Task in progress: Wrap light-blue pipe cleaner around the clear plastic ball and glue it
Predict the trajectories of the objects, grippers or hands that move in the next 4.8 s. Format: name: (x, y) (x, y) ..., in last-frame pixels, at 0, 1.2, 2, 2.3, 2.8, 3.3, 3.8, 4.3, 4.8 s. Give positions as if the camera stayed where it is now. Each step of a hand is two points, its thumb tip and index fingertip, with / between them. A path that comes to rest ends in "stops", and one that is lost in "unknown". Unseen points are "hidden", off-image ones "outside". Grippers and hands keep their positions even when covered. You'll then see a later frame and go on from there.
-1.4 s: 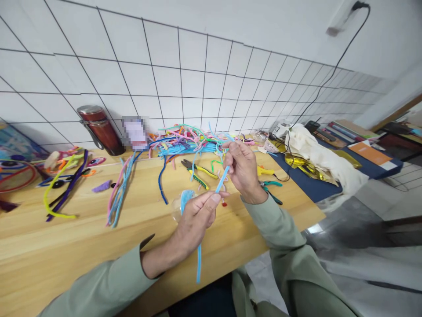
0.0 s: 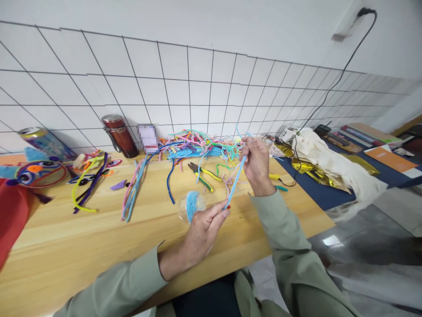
light-blue pipe cleaner: (240, 171) (204, 175) (201, 169) (202, 170) (201, 170) (201, 171) (201, 169) (199, 166) (202, 161)
left hand: (227, 210)/(233, 207) (203, 162)/(197, 172) (197, 157)/(193, 165) (204, 165)/(198, 167) (203, 165)/(199, 171) (201, 163)/(199, 170) (198, 161)/(197, 168) (196, 159)/(194, 166) (191, 156)/(190, 163)
right hand: (249, 134)/(244, 140) (204, 178)/(202, 185) (204, 172)/(206, 175) (206, 172)/(208, 176) (204, 174)/(208, 178) (204, 176)/(208, 179) (207, 175)/(211, 180) (208, 170)/(208, 176) (222, 163)/(221, 167)

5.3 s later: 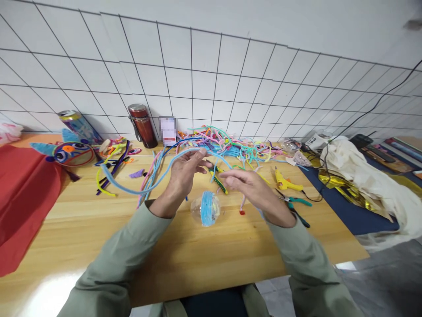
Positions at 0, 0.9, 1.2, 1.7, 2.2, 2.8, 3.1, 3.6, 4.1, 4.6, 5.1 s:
light-blue pipe cleaner: (214, 156) (229, 168) (229, 167) (228, 167) (230, 164) (232, 162) (229, 164) (229, 167) (233, 164) (232, 168) (228, 164)
left hand: (211, 148)/(206, 155) (227, 164)/(225, 174) (226, 163)/(225, 175) (225, 166)/(226, 177) (224, 165)/(225, 178) (222, 161)/(225, 173) (222, 161)/(224, 170) (228, 166)/(228, 176) (222, 162)/(225, 176) (226, 164)/(226, 176) (215, 156)/(220, 160)
right hand: (226, 179)/(219, 177) (229, 170)/(229, 165) (229, 169)/(229, 167) (235, 165)/(233, 166) (240, 161)/(240, 162) (249, 156)/(251, 158) (242, 164)/(240, 158) (241, 163)/(235, 165) (256, 154)/(249, 158) (243, 163)/(236, 168) (242, 160)/(232, 167)

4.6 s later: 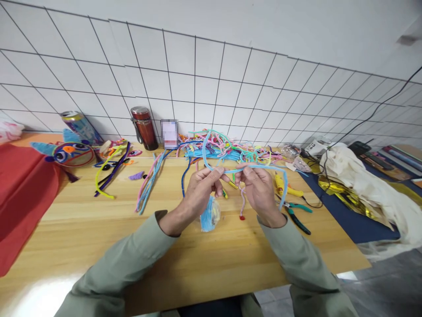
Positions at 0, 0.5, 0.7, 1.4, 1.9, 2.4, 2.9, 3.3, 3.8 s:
light-blue pipe cleaner: (233, 172) (229, 168) (229, 165) (226, 177) (222, 173) (219, 170) (217, 170) (217, 169) (220, 167)
left hand: (228, 168)/(227, 180) (217, 160)/(222, 164) (209, 154)/(214, 157) (229, 170)/(223, 190) (220, 158)/(217, 175) (214, 159)/(209, 174) (210, 160)/(208, 173) (210, 156)/(208, 171) (205, 148)/(212, 152)
right hand: (244, 167)/(237, 172) (243, 164)/(233, 171) (244, 163)/(235, 168) (230, 179)/(224, 169) (228, 179)/(226, 186) (230, 176)/(225, 181) stops

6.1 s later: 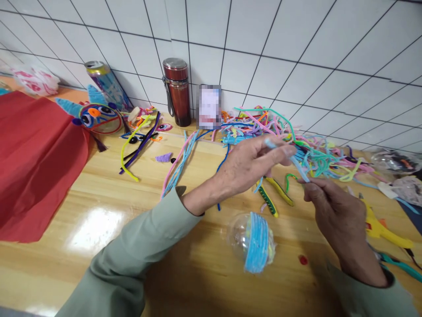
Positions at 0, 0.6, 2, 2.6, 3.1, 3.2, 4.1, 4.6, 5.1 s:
light-blue pipe cleaner: (299, 170) (292, 177) (301, 182) (310, 188) (307, 184) (317, 177) (343, 186) (349, 194) (372, 208)
left hand: (300, 150)/(291, 165) (300, 163)/(286, 177) (315, 161)/(287, 183) (330, 166)/(291, 179) (337, 186)/(294, 183) (333, 167)/(295, 173) (368, 190)/(314, 190) (384, 201)/(322, 196) (413, 220)/(335, 213)
right hand: (307, 185)/(301, 192) (302, 185)/(301, 196) (308, 196)/(298, 192) (312, 202)/(310, 217) (313, 194)/(303, 199) (321, 198)/(310, 193) (383, 198)/(330, 184) (399, 204)/(352, 182) (393, 208)/(343, 188)

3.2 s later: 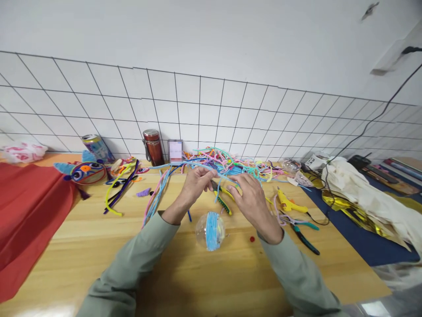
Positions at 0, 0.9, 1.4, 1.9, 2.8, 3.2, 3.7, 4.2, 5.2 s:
light-blue pipe cleaner: (223, 177) (227, 177) (228, 179) (232, 181) (248, 172) (246, 171) (245, 169) (248, 177) (247, 178)
left hand: (221, 171)/(216, 178) (227, 175)/(221, 183) (227, 177)/(223, 184) (227, 179)/(224, 188) (217, 170)/(219, 177) (217, 170)/(214, 171) (213, 167)/(209, 171) (212, 162)/(221, 183) (243, 197)/(242, 193)
right hand: (228, 186)/(226, 186) (236, 177)/(229, 179) (240, 178)/(235, 175) (238, 180)/(232, 179) (263, 167)/(257, 169) (263, 167)/(257, 169) (262, 166)/(256, 168) (257, 168)/(251, 171) (251, 168)/(248, 179)

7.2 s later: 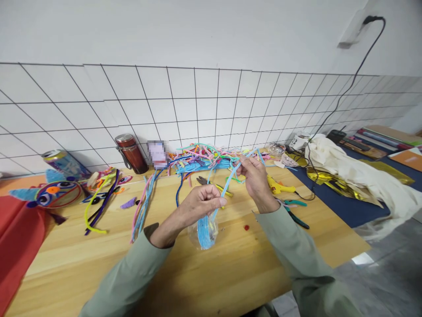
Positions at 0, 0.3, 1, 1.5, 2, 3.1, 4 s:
light-blue pipe cleaner: (234, 171) (234, 171) (230, 174) (229, 173) (229, 175) (220, 182) (222, 183)
left hand: (230, 199)/(216, 204) (227, 194)/(220, 202) (221, 193)/(216, 204) (220, 190)/(211, 195) (217, 183)/(212, 197) (221, 184)/(225, 193) (221, 187)/(230, 198)
right hand: (240, 154)/(240, 166) (238, 155)/(239, 166) (234, 158)/(235, 170) (235, 158)/(237, 170) (233, 159)/(234, 171) (219, 171)/(226, 186) (220, 170)/(224, 183)

